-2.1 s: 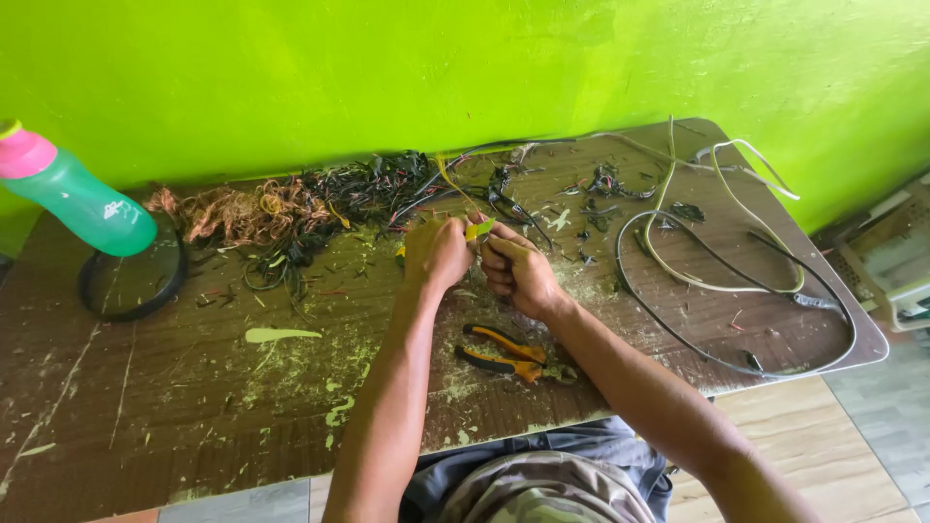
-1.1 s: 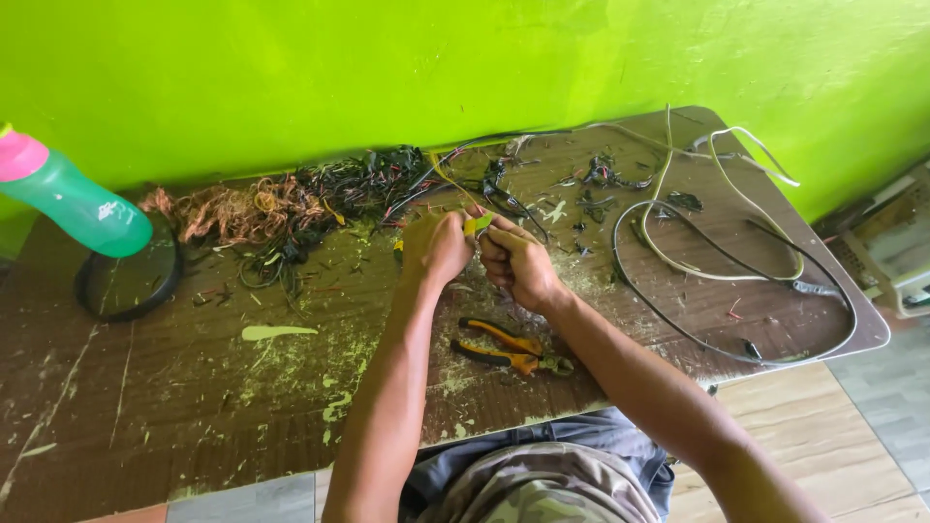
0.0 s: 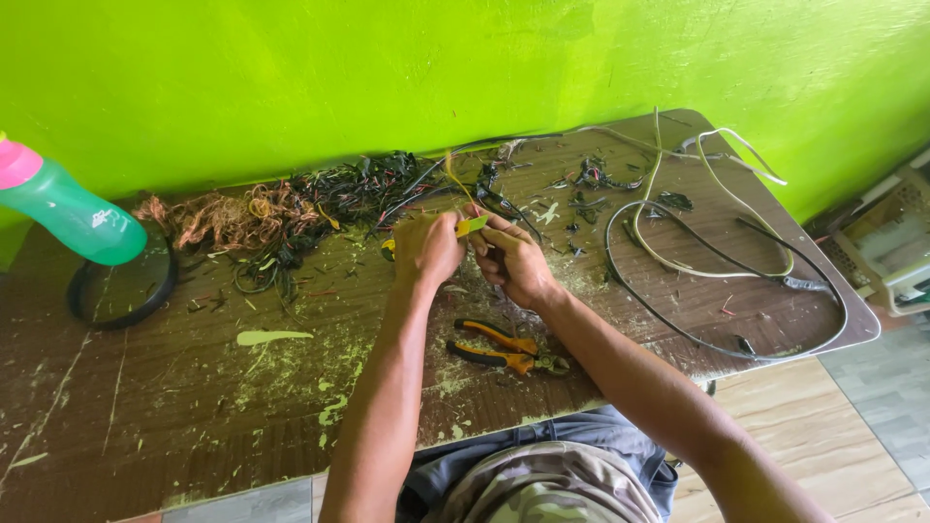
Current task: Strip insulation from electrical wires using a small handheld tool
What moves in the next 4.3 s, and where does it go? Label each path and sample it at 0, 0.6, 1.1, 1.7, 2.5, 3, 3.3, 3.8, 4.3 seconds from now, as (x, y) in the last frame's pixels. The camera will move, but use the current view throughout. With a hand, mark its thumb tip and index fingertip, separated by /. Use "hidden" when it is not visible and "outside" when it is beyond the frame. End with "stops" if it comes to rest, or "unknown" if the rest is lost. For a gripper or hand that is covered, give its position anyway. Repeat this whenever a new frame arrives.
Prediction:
yellow utility knife: (464, 227) (474, 226) (470, 222) (468, 223) (465, 220) (463, 218) (399, 205) (436, 211) (422, 209)
thin red-insulated copper wire: (471, 200) (469, 198) (467, 198) (464, 198) (460, 200) (460, 198) (466, 196) (463, 204) (445, 211)
left hand: (445, 244)/(457, 219) (447, 215)/(467, 226) (453, 207)/(453, 233) (449, 219)/(457, 208) (452, 225)/(462, 218) (444, 222)/(456, 213) (397, 212)/(396, 215) (456, 199)/(450, 201) (441, 200)/(438, 214)
right hand: (485, 228)/(468, 204) (490, 229)/(473, 206) (490, 229)/(473, 205) (489, 229)/(470, 205) (486, 234)/(470, 212) (484, 231)/(467, 205) (496, 230)/(477, 201) (484, 230)/(467, 201) (468, 252)/(452, 225)

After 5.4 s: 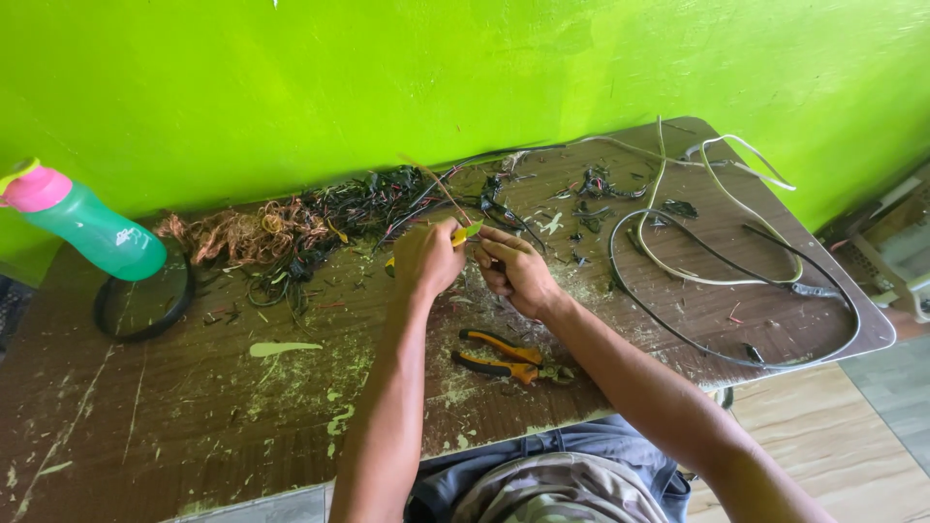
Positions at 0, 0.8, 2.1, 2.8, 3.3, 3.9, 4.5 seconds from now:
thin red-insulated copper wire: (465, 216) (468, 215) (465, 240) (472, 219) stops
left hand: (463, 243)/(460, 245) (450, 237)/(453, 226) (432, 239)/(441, 235) (456, 244)/(459, 230) (457, 240)/(468, 232) (448, 233)/(463, 226) (442, 230)/(451, 226)

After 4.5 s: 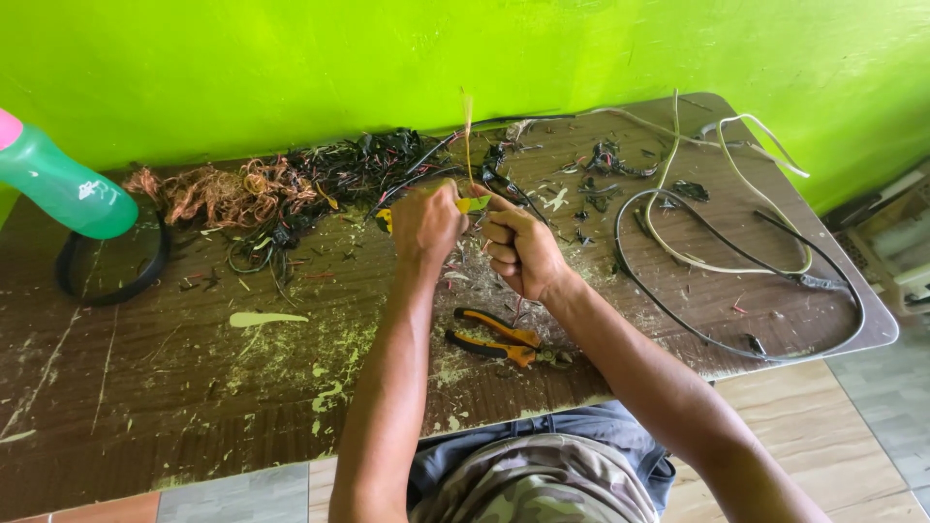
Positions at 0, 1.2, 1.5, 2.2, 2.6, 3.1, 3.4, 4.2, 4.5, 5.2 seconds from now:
yellow utility knife: (465, 205) (453, 204) (455, 202) (457, 205) (473, 209) (471, 206) (475, 203) (466, 204) (408, 187) (433, 191)
thin red-insulated copper wire: (472, 183) (476, 180) (469, 182) (473, 186) (472, 185) (468, 179) (467, 172) (469, 183) (475, 184) (455, 200)
left hand: (438, 199)/(449, 196) (452, 200)/(462, 191) (464, 199)/(467, 188) (462, 208)/(457, 213) (466, 211)/(465, 208) (452, 184)/(456, 194) (455, 199)/(464, 202) (448, 194)/(454, 197) (407, 181)/(408, 186) (450, 185)/(442, 192)
right hand: (492, 218)/(474, 184) (496, 204)/(478, 185) (490, 215)/(472, 197) (493, 212)/(476, 190) (491, 215)/(473, 189) (493, 215)/(475, 185) (491, 210)/(475, 179) (491, 211)/(473, 184) (494, 215)/(474, 183) (481, 231)/(462, 211)

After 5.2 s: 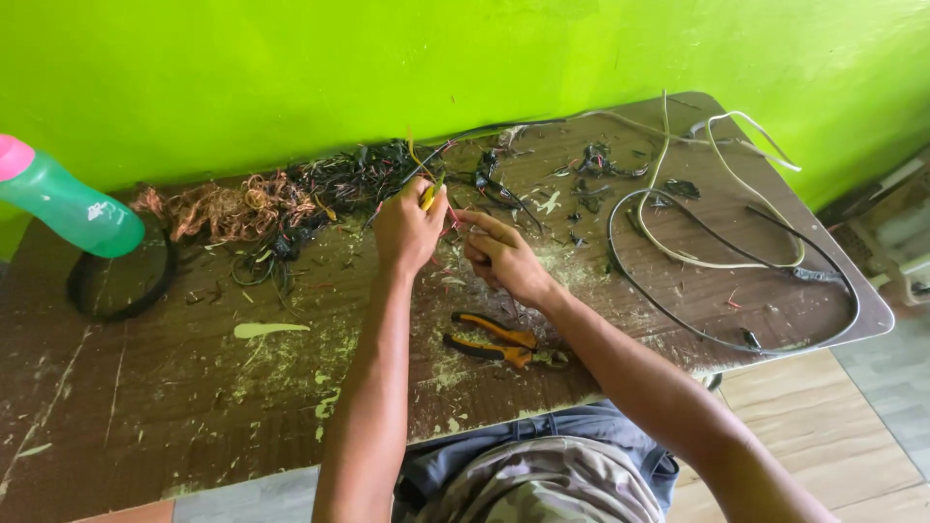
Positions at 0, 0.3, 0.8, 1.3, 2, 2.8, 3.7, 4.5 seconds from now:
yellow utility knife: (427, 199) (436, 205) (464, 217) (471, 214) (414, 198) (431, 199) (470, 218) (416, 198)
thin red-insulated copper wire: (449, 208) (463, 198) (464, 192) (470, 189) (478, 188) (454, 209) (468, 195) (461, 192)
left hand: (443, 193)/(436, 200) (449, 205)/(444, 205) (454, 224)/(463, 214) (453, 214)/(462, 213) (415, 205)/(419, 198) (447, 195)/(438, 207) (467, 222)/(462, 214) (415, 206)/(410, 202)
right hand: (475, 237)/(456, 218) (486, 224)/(465, 198) (486, 219)/(469, 196) (486, 221)/(470, 192) (495, 221)/(478, 189) (475, 235)/(459, 217) (482, 225)/(468, 195) (486, 228)/(467, 195)

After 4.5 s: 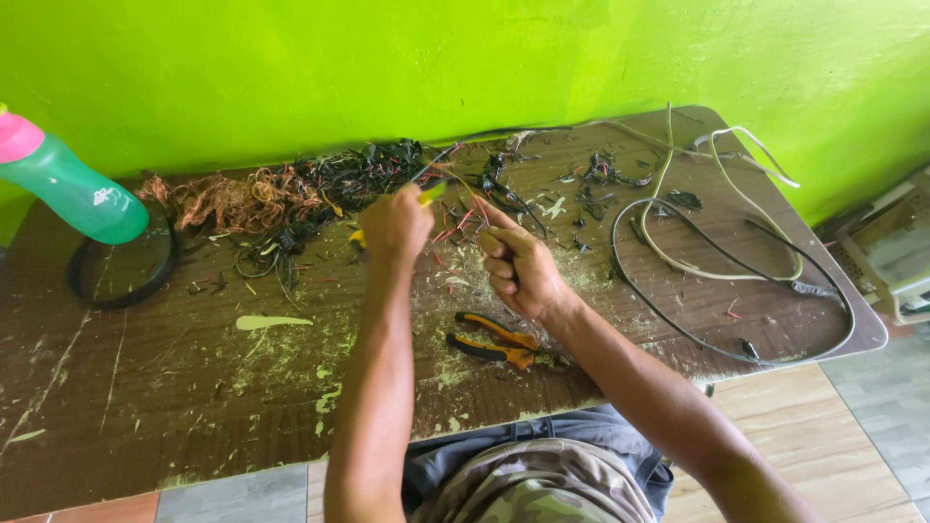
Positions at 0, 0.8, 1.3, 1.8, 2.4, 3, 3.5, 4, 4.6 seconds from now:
yellow utility knife: (424, 199) (440, 200) (441, 206) (442, 210) (468, 221) (477, 224) (476, 219) (423, 205) (481, 222)
thin red-insulated copper wire: (472, 195) (462, 217) (461, 209) (478, 210) (475, 199) (475, 201) (477, 200) (487, 198) (476, 200)
left hand: (423, 207)/(418, 203) (456, 201)/(450, 211) (457, 203)/(450, 213) (454, 210)/(446, 217) (466, 229)/(462, 228) (465, 214)/(461, 225) (456, 201)/(459, 215) (417, 203)/(421, 208) (473, 209)/(464, 230)
right hand: (496, 231)/(477, 198) (479, 246)/(459, 245) (480, 238)/(468, 223) (482, 234)/(468, 220) (490, 230)/(477, 205) (494, 229)/(476, 205) (497, 229)/(478, 204) (502, 226)/(483, 197) (497, 228)/(481, 206)

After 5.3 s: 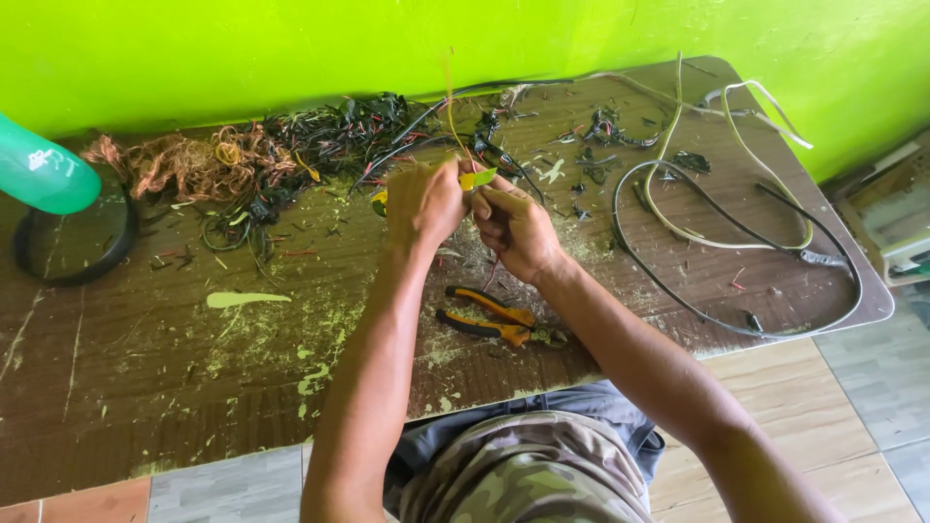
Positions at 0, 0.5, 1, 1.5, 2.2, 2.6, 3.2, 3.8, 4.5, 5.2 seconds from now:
yellow utility knife: (468, 180) (466, 179) (386, 161) (426, 159) (460, 182) (464, 181) (457, 177) (451, 173) (461, 180) (397, 160)
thin red-insulated copper wire: (469, 158) (468, 159) (469, 157) (445, 145) (460, 158) (463, 157) (460, 156) (462, 154) (451, 155) (470, 162)
left hand: (471, 170)/(455, 181) (451, 163)/(449, 177) (392, 157)/(391, 159) (449, 157)/(456, 168) (439, 197)/(448, 177) (459, 177)/(446, 185) (432, 178)/(442, 170) (437, 182)/(445, 176) (428, 166)/(446, 175) (385, 181)/(391, 169)

